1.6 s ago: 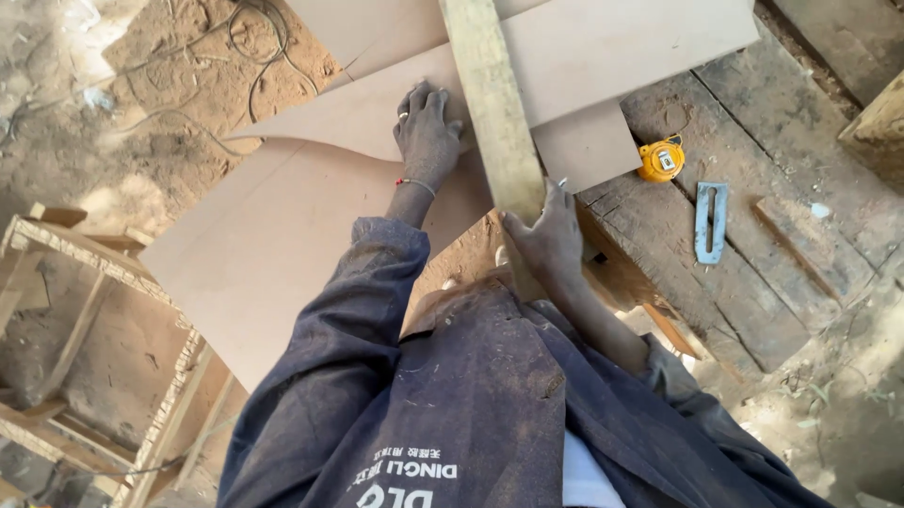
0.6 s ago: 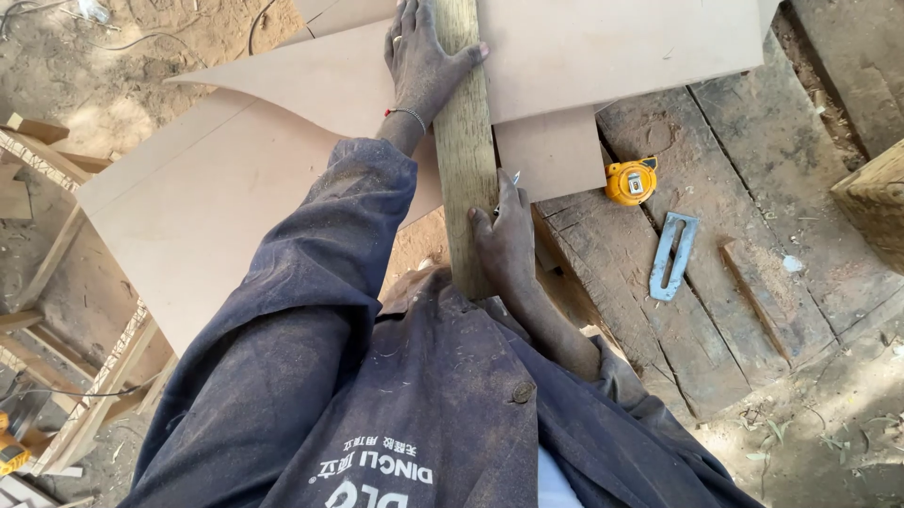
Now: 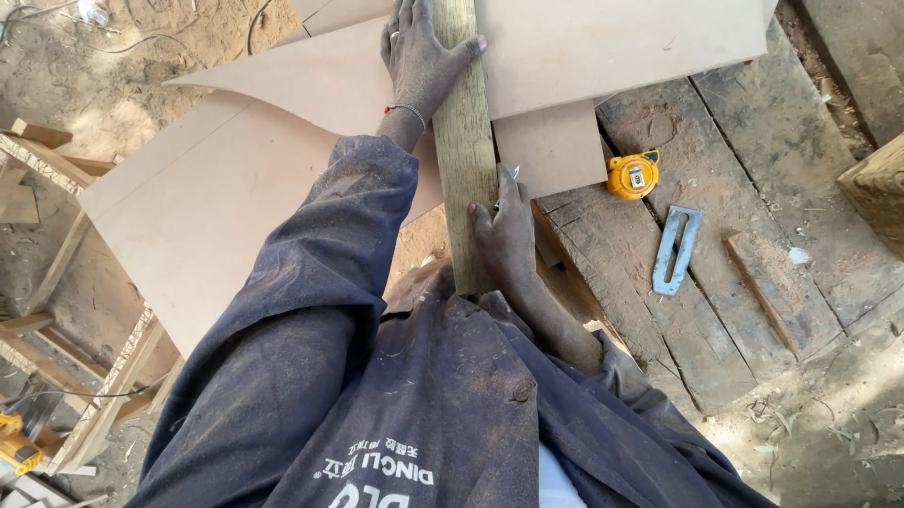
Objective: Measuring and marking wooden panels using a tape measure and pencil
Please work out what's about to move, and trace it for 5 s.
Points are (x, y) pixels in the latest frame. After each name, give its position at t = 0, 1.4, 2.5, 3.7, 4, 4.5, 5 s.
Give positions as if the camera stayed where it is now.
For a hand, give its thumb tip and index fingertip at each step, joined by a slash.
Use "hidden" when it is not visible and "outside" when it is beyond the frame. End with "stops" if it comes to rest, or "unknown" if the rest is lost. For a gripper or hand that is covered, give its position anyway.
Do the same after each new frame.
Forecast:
pencil: (511, 179) (516, 177) (516, 178) (516, 177) (518, 177) (518, 176) (539, 149)
right hand: (476, 206)/(501, 165) (481, 204)/(506, 161) (481, 203)/(509, 162) (483, 205)/(510, 163) (482, 206)/(508, 163) (483, 207)/(507, 163) (513, 164)/(532, 128)

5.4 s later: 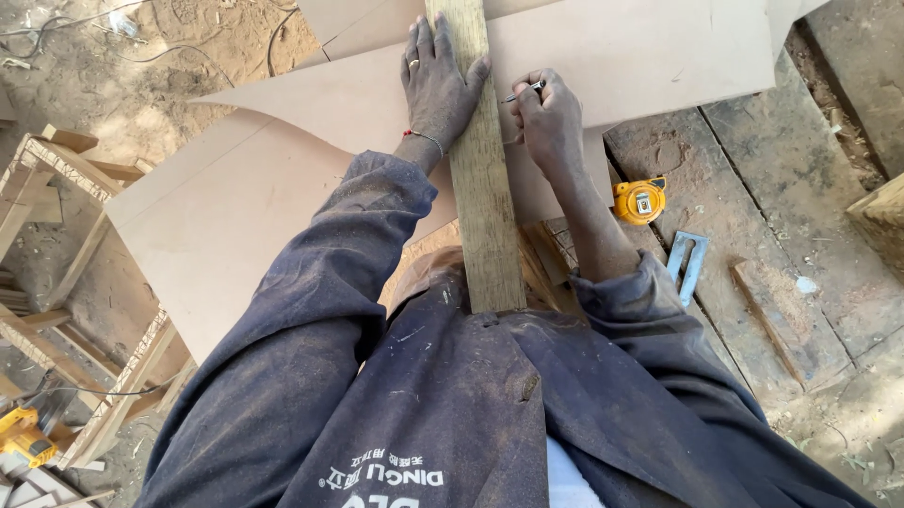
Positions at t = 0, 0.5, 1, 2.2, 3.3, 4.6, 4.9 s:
long wooden straightedge plank: (476, 113) (476, 111) (477, 110) (595, 79) (458, 64) (476, 66) (476, 65)
MDF panel with curved tapered end: (517, 59) (517, 59) (517, 59) (485, 46) (483, 17) outside outside
pencil: (524, 92) (525, 26) (537, 146) hidden (623, 208) (632, 191) (631, 192)
left hand: (485, 56)/(436, 15) (484, 56)/(437, 14) (484, 57)/(439, 12) (422, 55)/(402, 68) (431, 1)/(418, 13) (434, 5)/(415, 11) (435, 6)/(408, 16)
right hand: (522, 84)/(515, 87) (515, 25)/(504, 35) (525, 139)/(517, 146) (653, 278)/(685, 209) (566, 283)/(608, 206) (584, 266)/(618, 192) (582, 266)/(617, 192)

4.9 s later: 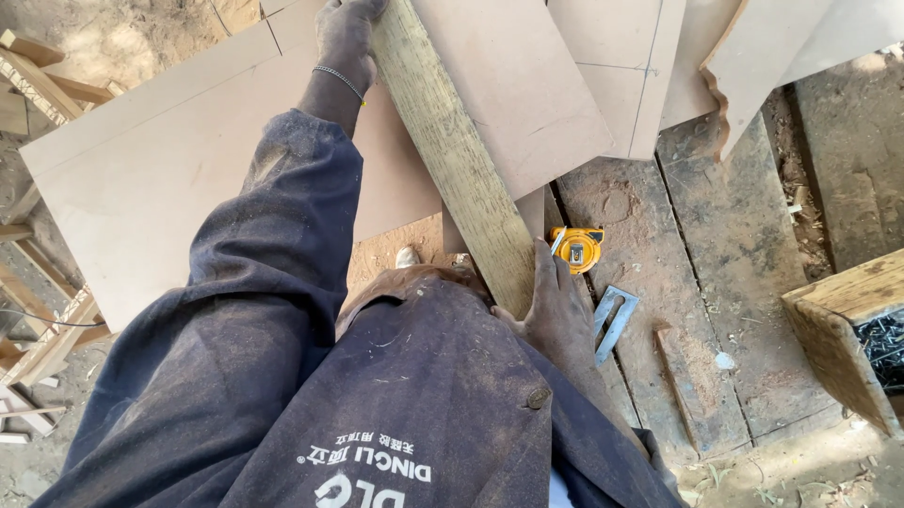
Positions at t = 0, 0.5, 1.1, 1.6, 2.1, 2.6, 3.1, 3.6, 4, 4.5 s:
left hand: outside/(358, 3) outside outside/(361, 1) outside outside outside outside outside outside outside

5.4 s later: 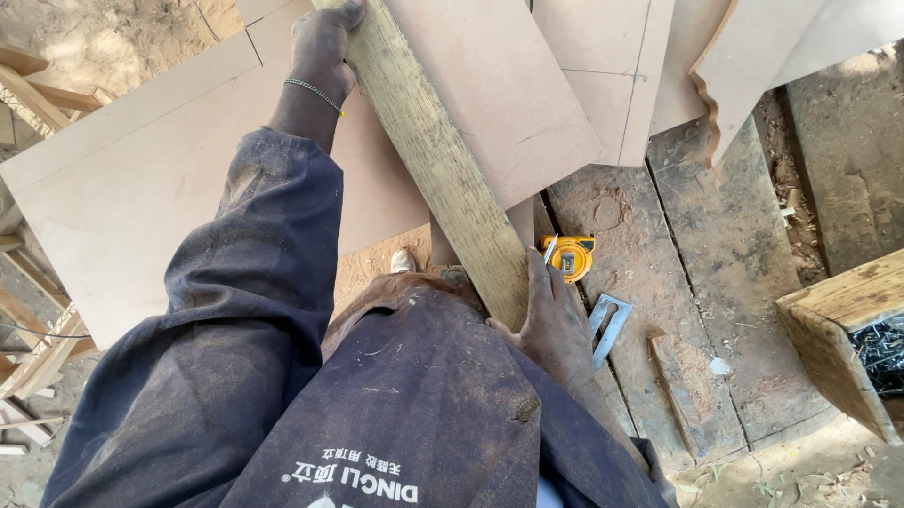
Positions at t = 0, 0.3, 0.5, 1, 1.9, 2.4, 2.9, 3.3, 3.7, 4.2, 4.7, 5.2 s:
pencil: (549, 251) (549, 251) (549, 251) (548, 252) (548, 251) (547, 251) (570, 216) outside outside (540, 229) (417, 3) (455, 65)
left hand: (367, 1)/(357, 8) (366, 1)/(357, 6) (367, 3)/(357, 7) (369, 4)/(359, 9) outside/(349, 11) (365, 2)/(356, 3) outside/(336, 7) outside/(341, 11) stops
right hand: (488, 323)/(535, 250) (488, 324)/(534, 251) (487, 326)/(533, 251) (489, 324)/(533, 250) (488, 324)/(534, 249) (487, 323)/(533, 249) (562, 210)/(555, 179) outside outside (536, 230)/(523, 231) (416, 15)/(420, 47) (440, 64)/(450, 91)

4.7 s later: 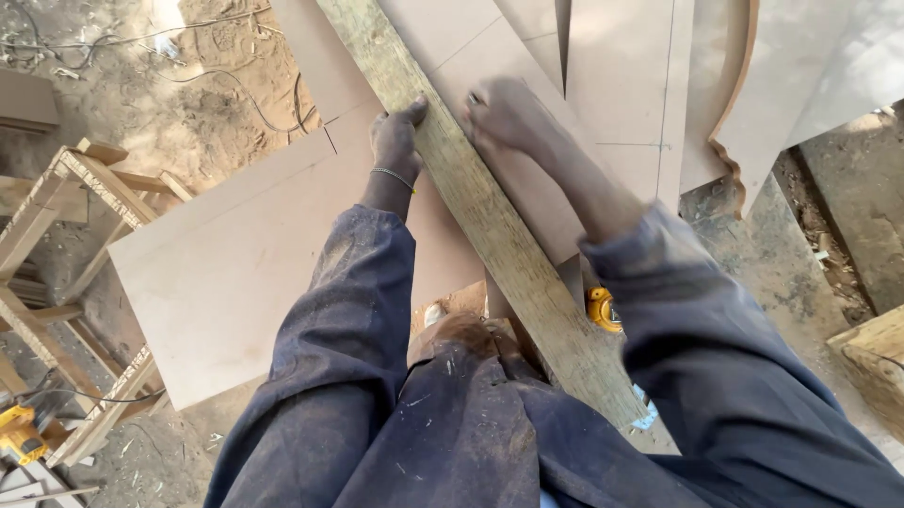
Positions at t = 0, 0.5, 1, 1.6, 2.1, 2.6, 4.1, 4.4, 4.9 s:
long wooden straightedge plank: (445, 152) (448, 148) (450, 144) (661, 194) (903, 183) (874, 217) stops
MDF panel with curved tapered end: (463, 56) (463, 56) (463, 56) (462, 72) (458, 54) (534, 74) (750, 46) stops
long narrow MDF panel: (537, 35) (537, 35) (537, 35) (537, 35) (537, 35) hidden (509, 82) (504, 101) (472, 93)
pencil: (475, 99) (509, 144) (607, 317) hidden hidden hidden (679, 227) (599, 280) (557, 295)
left hand: (424, 96)/(406, 106) (425, 96)/(410, 105) (428, 96)/(410, 103) (482, 157)/(473, 152) (488, 141)/(472, 133) (523, 203)/(513, 186) (492, 294)/(493, 304) (500, 295)/(495, 295) (462, 297)/(460, 295)
right hand: (473, 108)/(477, 131) (496, 144)/(504, 164) (532, 370)/(595, 316) (619, 406)/(691, 379) (751, 361)/(833, 376) (678, 330)/(657, 321) (656, 234)/(660, 215) (566, 301)/(583, 271) (540, 312)/(542, 287)

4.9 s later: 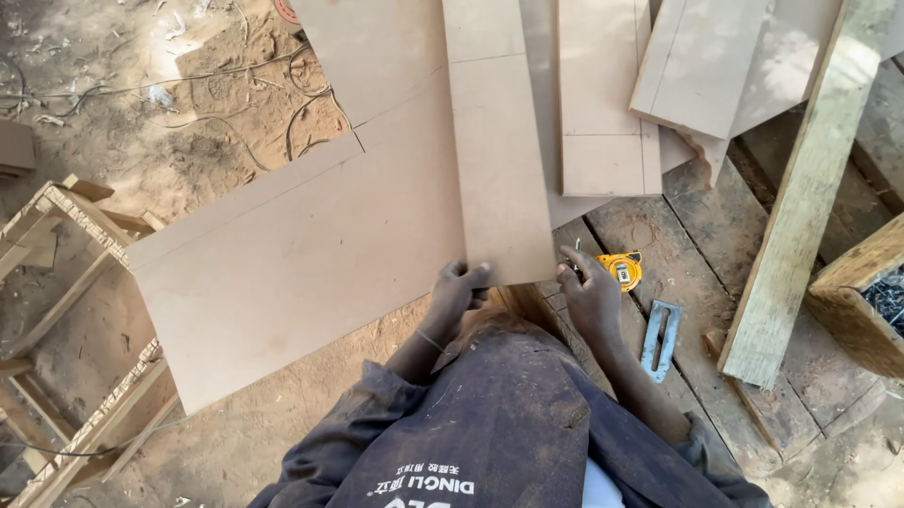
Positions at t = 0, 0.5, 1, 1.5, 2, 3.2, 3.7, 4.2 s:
long narrow MDF panel: (492, 92) (399, 115) (389, 131) (416, 123) (437, 126) (444, 122) (442, 112) (444, 104)
pencil: (578, 251) (549, 236) (514, 201) (512, 203) (507, 201) (507, 196) (509, 195) (515, 196)
left hand: (489, 267)/(483, 271) (345, 271)/(349, 284) (326, 276)/(334, 288) (363, 277)/(372, 289) (402, 283)/(413, 291) (401, 281)/(419, 282) stops
right hand: (564, 267)/(563, 247) (539, 255)/(533, 240) (505, 232)/(501, 210) (498, 229)/(498, 210) (480, 233)/(496, 202) (487, 223)/(495, 197) (491, 222)/(495, 197) (499, 222)/(501, 199)

